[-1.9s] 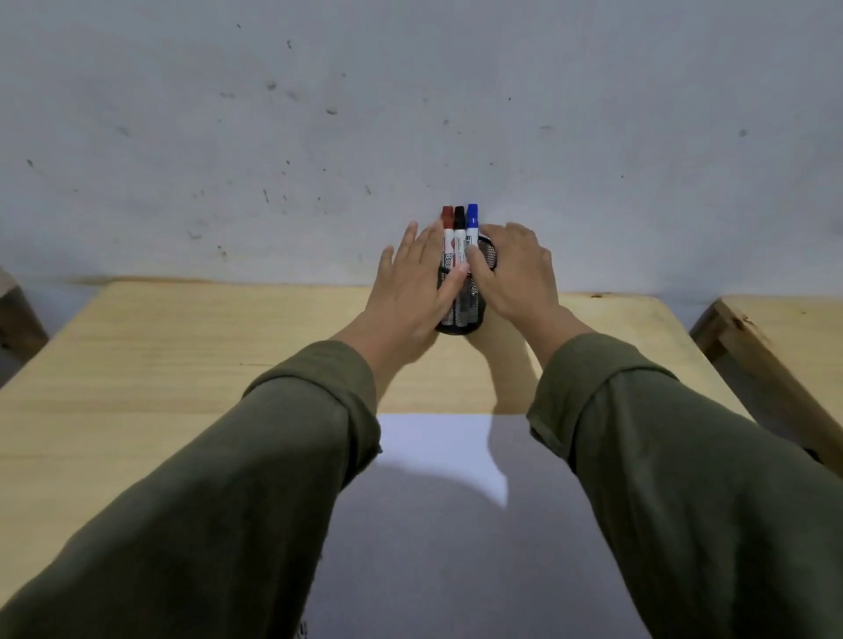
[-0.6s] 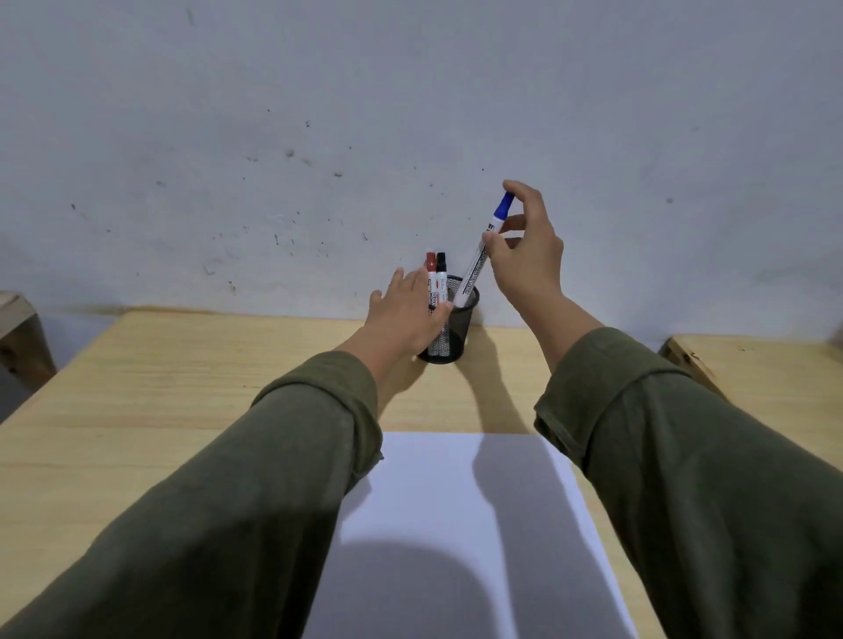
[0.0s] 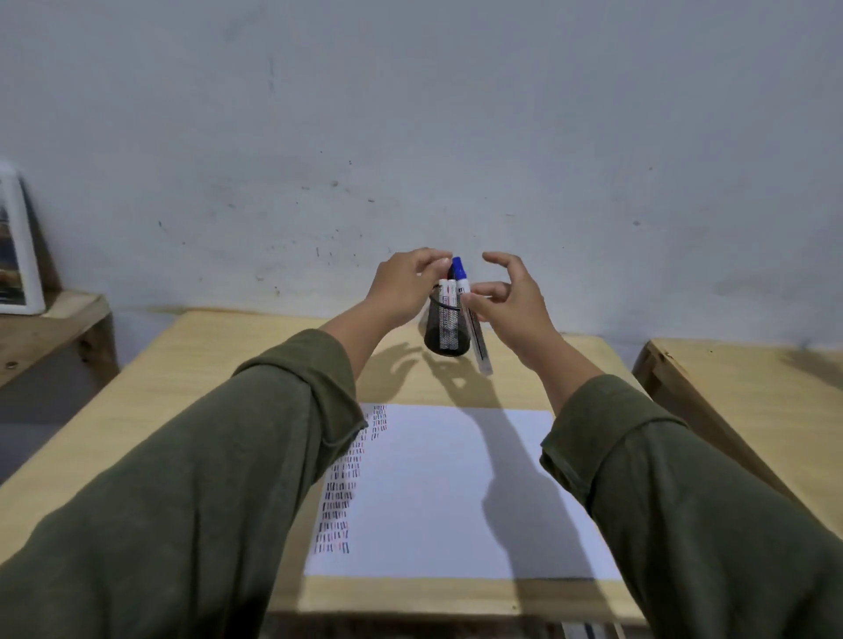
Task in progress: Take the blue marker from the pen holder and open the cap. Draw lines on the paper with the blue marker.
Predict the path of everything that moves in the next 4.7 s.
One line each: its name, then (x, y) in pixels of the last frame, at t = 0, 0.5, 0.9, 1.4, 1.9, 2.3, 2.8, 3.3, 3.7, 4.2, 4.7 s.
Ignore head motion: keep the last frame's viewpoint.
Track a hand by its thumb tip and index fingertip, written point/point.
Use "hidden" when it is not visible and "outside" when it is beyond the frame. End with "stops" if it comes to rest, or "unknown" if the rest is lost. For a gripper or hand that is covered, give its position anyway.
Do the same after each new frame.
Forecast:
blue marker: (472, 320) (404, 326) (425, 291) (435, 295) (428, 337) (420, 366) (423, 379) (433, 420) (426, 425) stops
blue marker cap: (458, 269) (354, 298) (359, 293) (368, 283) (327, 362) (310, 400) (309, 410) stops
left hand: (445, 261)/(451, 258) (346, 286)/(356, 286) (358, 281)/(363, 294) (361, 275)/(377, 267) (331, 339)/(335, 341) (315, 394)/(314, 397) (323, 403)/(292, 388) (340, 453)/(276, 417) stops
right hand: (462, 297)/(478, 260) (408, 337)/(416, 305) (410, 280)/(402, 279) (424, 273)/(408, 282) (415, 320)/(407, 316) (411, 344)/(399, 353) (401, 370)/(401, 367) (410, 408)/(410, 413) (407, 419)/(403, 425) stops

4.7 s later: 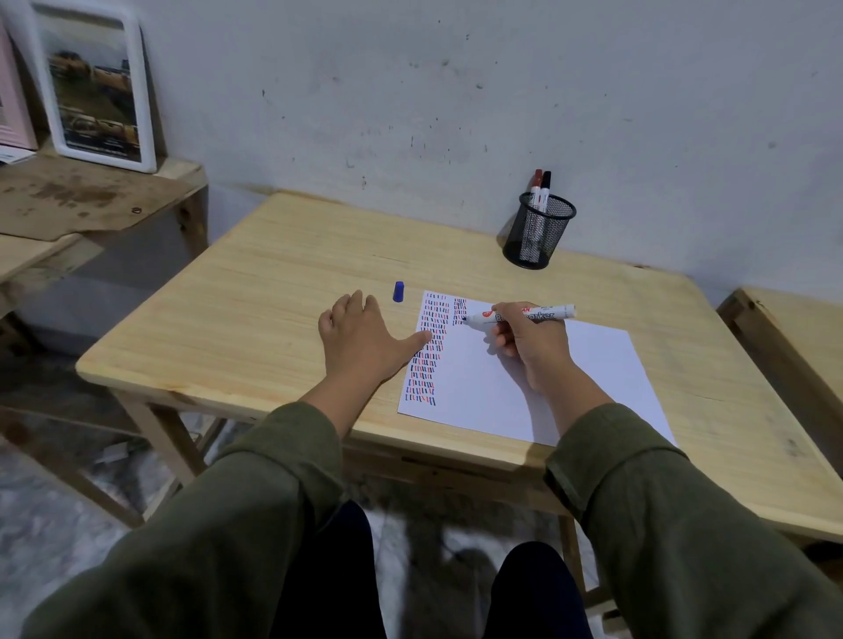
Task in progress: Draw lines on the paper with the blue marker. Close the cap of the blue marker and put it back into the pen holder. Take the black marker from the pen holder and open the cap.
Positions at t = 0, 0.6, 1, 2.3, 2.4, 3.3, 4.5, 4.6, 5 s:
blue marker: (519, 315) (524, 294) (535, 250) (536, 212) (549, 217) (579, 164) hidden hidden (547, 211)
blue marker cap: (398, 291) (400, 287) (450, 256) (478, 198) (501, 187) (588, 139) hidden hidden (553, 177)
black marker: (540, 215) (540, 215) (540, 215) (540, 215) (540, 215) (540, 215) (548, 214) (550, 209) (582, 159)
black marker cap: (547, 179) (547, 179) (547, 179) (547, 179) (547, 179) (547, 179) (557, 180) (559, 177) (580, 107)
left hand: (428, 333)/(368, 292) (393, 288)/(407, 280) (442, 254)/(447, 250) (470, 194)/(472, 185) (495, 183)/(493, 176) (547, 197)/(522, 181) (547, 201)/(525, 189) (547, 201)/(525, 187) (550, 133)/(548, 129)
right hand: (498, 309)/(493, 313) (499, 287)/(495, 290) (507, 245)/(503, 244) (578, 192)/(527, 202) (563, 203)/(540, 210) (571, 185)/(590, 124) (546, 200)/(556, 173) (550, 196)/(564, 165) (580, 131)/(607, 104)

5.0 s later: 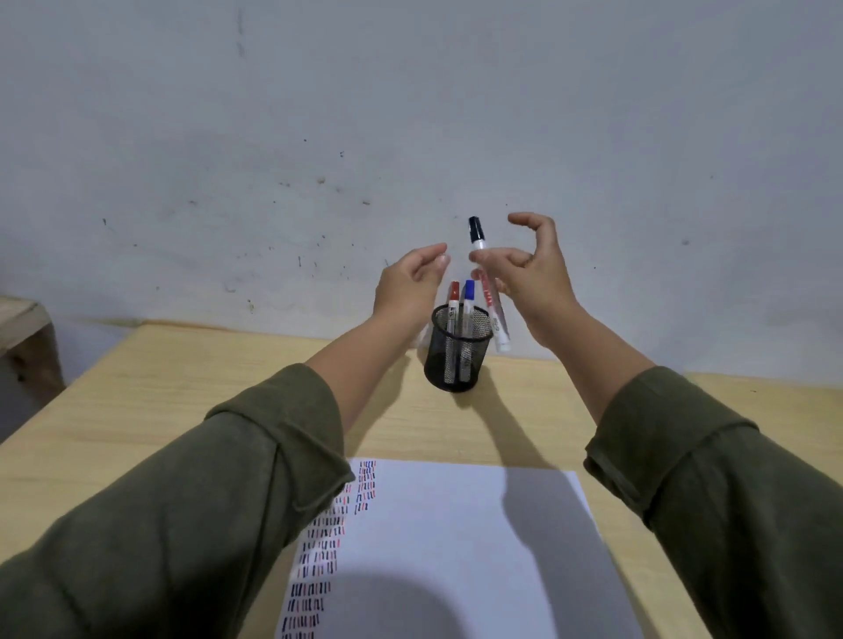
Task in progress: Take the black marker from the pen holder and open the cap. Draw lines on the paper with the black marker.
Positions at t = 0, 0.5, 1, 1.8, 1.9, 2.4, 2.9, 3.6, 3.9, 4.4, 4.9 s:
black marker: (489, 285) (478, 359) (518, 441) (434, 463) (447, 461) (436, 466) (430, 509) (429, 532) (425, 534) (424, 533) (437, 524)
black marker cap: (476, 228) (392, 300) (401, 350) (330, 375) (310, 385) (288, 448) (289, 458) stops
left hand: (447, 259)/(447, 248) (413, 285)/(421, 302) (404, 341)/(414, 335) (319, 343)/(333, 361) (298, 356)/(304, 367) (300, 455)/(275, 424) (297, 481)/(261, 453) (318, 543)/(251, 479) (318, 543)/(249, 478) (318, 544)/(251, 479) (293, 486)/(269, 441)
right hand: (480, 256)/(506, 224) (506, 325)/(450, 310) (484, 343)/(453, 351) (417, 388)/(403, 392) (426, 392)/(413, 396) (417, 417)/(409, 415) (410, 442)/(397, 463) (401, 500)/(399, 507) (396, 501)/(394, 504) (397, 505)/(390, 502) (406, 492)/(404, 489)

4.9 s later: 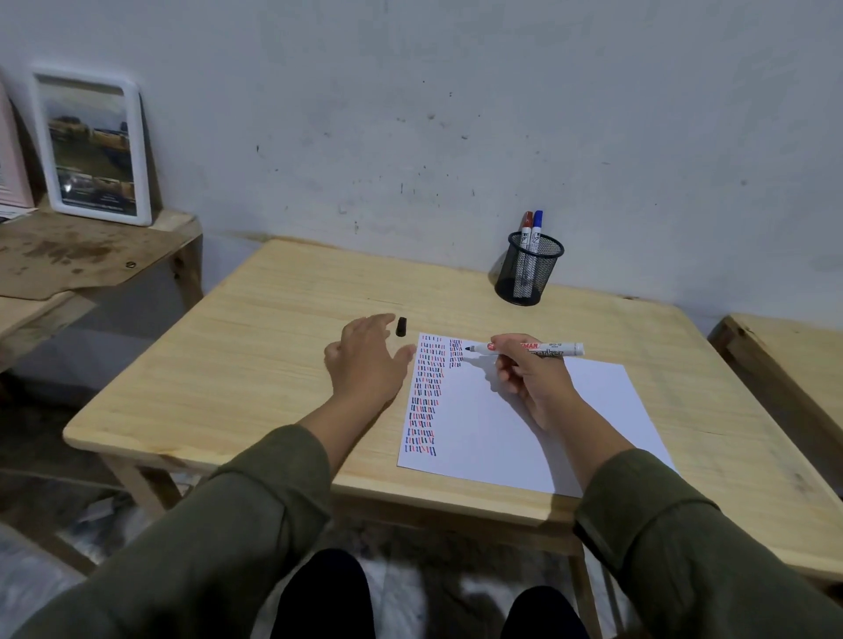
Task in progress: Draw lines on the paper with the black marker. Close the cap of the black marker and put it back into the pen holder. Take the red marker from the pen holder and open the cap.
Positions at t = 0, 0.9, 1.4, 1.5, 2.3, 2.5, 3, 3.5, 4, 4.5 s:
black marker: (526, 348) (531, 283) (538, 276) (545, 271) (554, 282) (555, 261) (560, 211) (538, 261) (530, 279) (530, 279)
black marker cap: (400, 327) (462, 275) (493, 259) (498, 252) (554, 207) (562, 189) (593, 151) (558, 207) (549, 215) (549, 215)
left hand: (409, 338)/(389, 310) (455, 267)/(457, 271) (487, 244)/(487, 258) (493, 240)/(491, 249) (544, 212)/(556, 205) (546, 210)/(541, 205) (528, 232)/(511, 219) (529, 240)/(516, 227) stops
right hand: (494, 345)/(492, 344) (509, 266)/(504, 271) (516, 258)/(505, 254) (523, 250)/(510, 245) (571, 246)/(562, 233) (566, 237)/(570, 193) (568, 188)/(592, 137) (544, 242)/(550, 201) (544, 230)/(531, 206) (535, 225)/(529, 207)

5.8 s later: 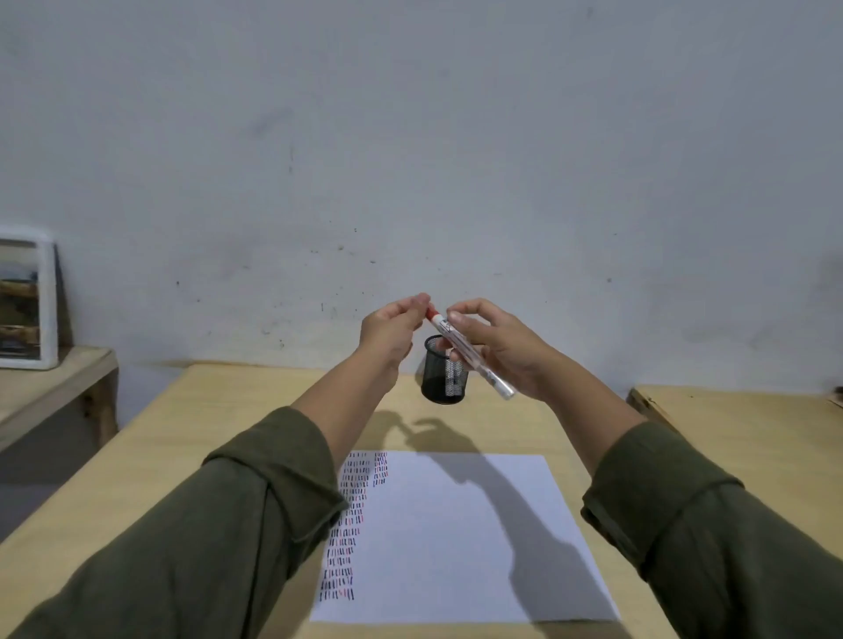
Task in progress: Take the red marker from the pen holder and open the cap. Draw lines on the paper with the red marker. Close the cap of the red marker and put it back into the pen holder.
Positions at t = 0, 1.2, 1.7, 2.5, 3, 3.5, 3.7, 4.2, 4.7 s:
red marker: (472, 354) (457, 344) (435, 378) (448, 446) (443, 452) (441, 453) (441, 452) (443, 452) (453, 445)
red marker cap: (431, 312) (394, 329) (331, 383) (309, 471) (308, 473) (308, 473) (308, 473) (308, 473) (310, 463)
left hand: (433, 298)/(437, 309) (386, 321)/(395, 313) (326, 362)/(329, 368) (328, 467)/(295, 450) (345, 501)/(281, 458) (345, 501)/(285, 460) (345, 501)/(284, 459) (344, 499)/(286, 459) (310, 459)/(319, 453)
right hand: (448, 316)/(447, 317) (438, 328)/(425, 332) (410, 370)/(400, 370) (412, 452)/(407, 447) (412, 457)/(405, 465) (410, 456)/(403, 463) (409, 456)/(403, 462) (412, 459)/(405, 464) (421, 448)/(413, 449)

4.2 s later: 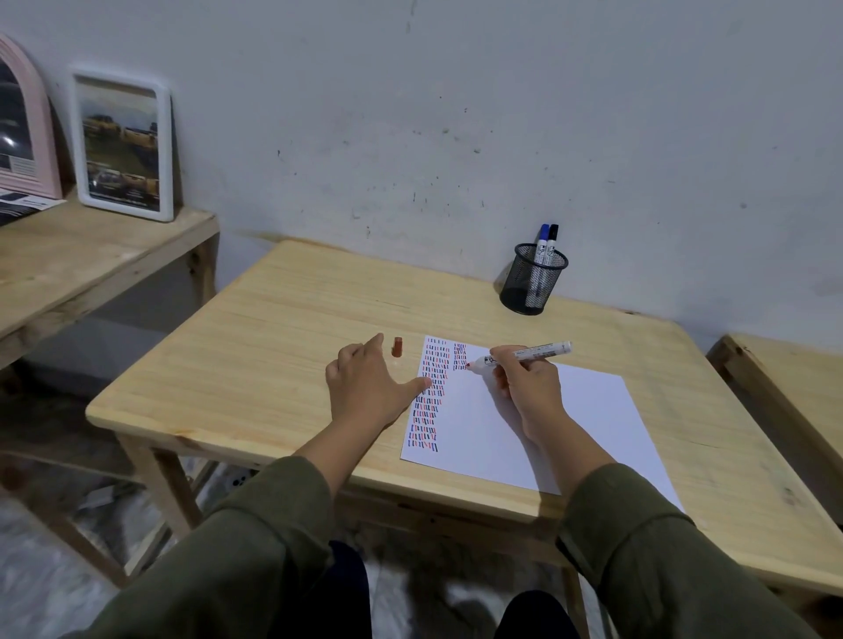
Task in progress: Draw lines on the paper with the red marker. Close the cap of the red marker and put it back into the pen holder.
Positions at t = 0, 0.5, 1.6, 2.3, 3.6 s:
red marker: (519, 356) (535, 348) (572, 273) (545, 275) (532, 247)
red marker cap: (396, 347) (398, 338) (512, 259) (497, 250) (535, 216)
left hand: (429, 373)/(376, 331) (399, 334)/(406, 331) (504, 243)/(512, 257) (492, 241)/(500, 242) (532, 257)/(518, 243)
right hand: (497, 351)/(488, 355) (510, 341)/(502, 341) (541, 265)/(531, 256) (568, 267)/(528, 252) (529, 249)/(530, 208)

